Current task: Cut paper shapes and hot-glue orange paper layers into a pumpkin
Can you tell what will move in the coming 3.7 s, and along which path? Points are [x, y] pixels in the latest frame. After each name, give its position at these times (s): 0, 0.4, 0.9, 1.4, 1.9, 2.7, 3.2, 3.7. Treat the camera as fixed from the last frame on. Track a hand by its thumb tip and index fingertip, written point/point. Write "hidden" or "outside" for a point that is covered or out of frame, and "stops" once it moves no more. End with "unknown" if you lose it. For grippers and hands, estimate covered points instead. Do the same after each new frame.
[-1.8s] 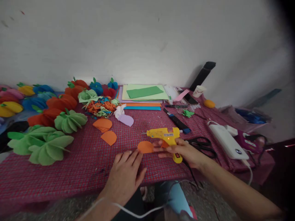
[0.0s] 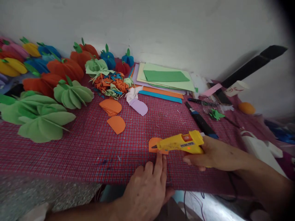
yellow hot glue gun: [184, 142] [183, 144] [180, 145] [179, 143] [179, 141] [180, 146] [178, 140] [181, 138]
right hand: [183, 161]/[180, 157] [181, 160]/[176, 156] [180, 160]/[179, 160] [177, 157]/[179, 159] [177, 155]/[180, 157] [178, 160]/[187, 164] [176, 153]/[178, 155] [178, 150]/[176, 148]

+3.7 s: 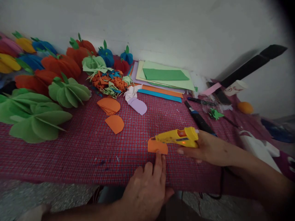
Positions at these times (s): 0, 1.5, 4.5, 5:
yellow hot glue gun: [180, 138] [196, 144] [199, 150] [196, 144]
right hand: [177, 150]/[176, 148] [194, 157]/[193, 157] [198, 163]/[201, 165] [194, 156]/[198, 159]

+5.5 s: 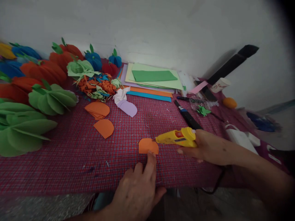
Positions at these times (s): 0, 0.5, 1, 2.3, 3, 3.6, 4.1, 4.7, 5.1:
yellow hot glue gun: [179, 138] [175, 136] [170, 136] [166, 137] [175, 136] [182, 141] [211, 143] [183, 137] [175, 153]
left hand: [160, 185]/[154, 159] [160, 185]/[155, 159] [160, 186]/[155, 158] [159, 186]/[154, 159] [160, 185]/[155, 159] [159, 184]/[154, 159] [159, 186]/[155, 161] [145, 191]/[145, 175] [122, 162]/[131, 152]
right hand: [177, 150]/[184, 153] [173, 148]/[182, 153] [168, 148]/[173, 152] [165, 149]/[173, 153] [174, 149]/[186, 155] [181, 154]/[191, 158] [202, 162]/[198, 157] [182, 149]/[183, 145] [172, 172]/[175, 169]

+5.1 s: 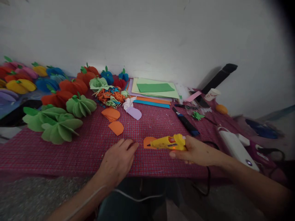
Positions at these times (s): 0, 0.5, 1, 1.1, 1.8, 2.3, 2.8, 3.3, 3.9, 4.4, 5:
yellow hot glue gun: [171, 143] [177, 124] [172, 125] stops
orange half-round paper cutout: [116, 128] [116, 128] [115, 125] [116, 125] [153, 139] [153, 141] [152, 142] stops
left hand: [132, 151]/[138, 145] [117, 134]/[114, 126] [117, 131]/[114, 134] [114, 127]/[114, 128] [146, 139]/[145, 148] [136, 146]/[144, 142] [135, 149]/[145, 146] [136, 150]/[146, 146] stops
right hand: [169, 154]/[172, 157] [174, 131]/[177, 123] [176, 132]/[177, 120] [176, 129]/[175, 120] [157, 136]/[156, 138] [155, 136]/[156, 138] [154, 137]/[155, 139] [154, 137]/[154, 139] stops

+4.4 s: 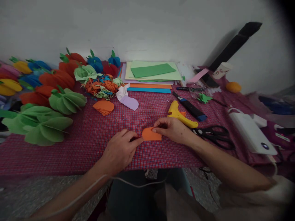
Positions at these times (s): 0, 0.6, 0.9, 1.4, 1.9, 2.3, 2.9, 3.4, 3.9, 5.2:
left hand: [134, 145]/[144, 140] [135, 144]/[145, 139] [135, 145]/[144, 140] [135, 145]/[144, 140] [151, 148]/[156, 138] [154, 150]/[156, 141] [159, 156]/[155, 144] [149, 140]/[147, 143] [148, 143]/[145, 146] [137, 148]/[149, 139]
right hand: [154, 130]/[154, 130] [153, 130]/[154, 130] [154, 130]/[154, 130] [154, 132]/[154, 126] [155, 131]/[155, 123] [160, 136]/[158, 138] [166, 142]/[160, 143] [159, 135]/[156, 139] [161, 138]/[156, 142] [170, 138]/[159, 134]

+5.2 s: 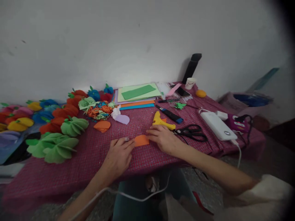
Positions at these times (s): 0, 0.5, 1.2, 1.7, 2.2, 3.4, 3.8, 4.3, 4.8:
left hand: [130, 151]/[139, 143] [134, 149]/[143, 145] [127, 147]/[137, 144] [133, 147]/[140, 147] [136, 148]/[142, 147] [139, 143]/[138, 146] [138, 144]/[139, 145] [135, 148]/[139, 147] [133, 148]/[139, 148]
right hand: [154, 139]/[147, 138] [152, 144]/[144, 145] [153, 142]/[144, 144] [149, 145]/[141, 145] [155, 143]/[148, 145] [150, 142]/[143, 143] [153, 142]/[144, 143] [156, 144]/[147, 146] [155, 144]/[145, 146]

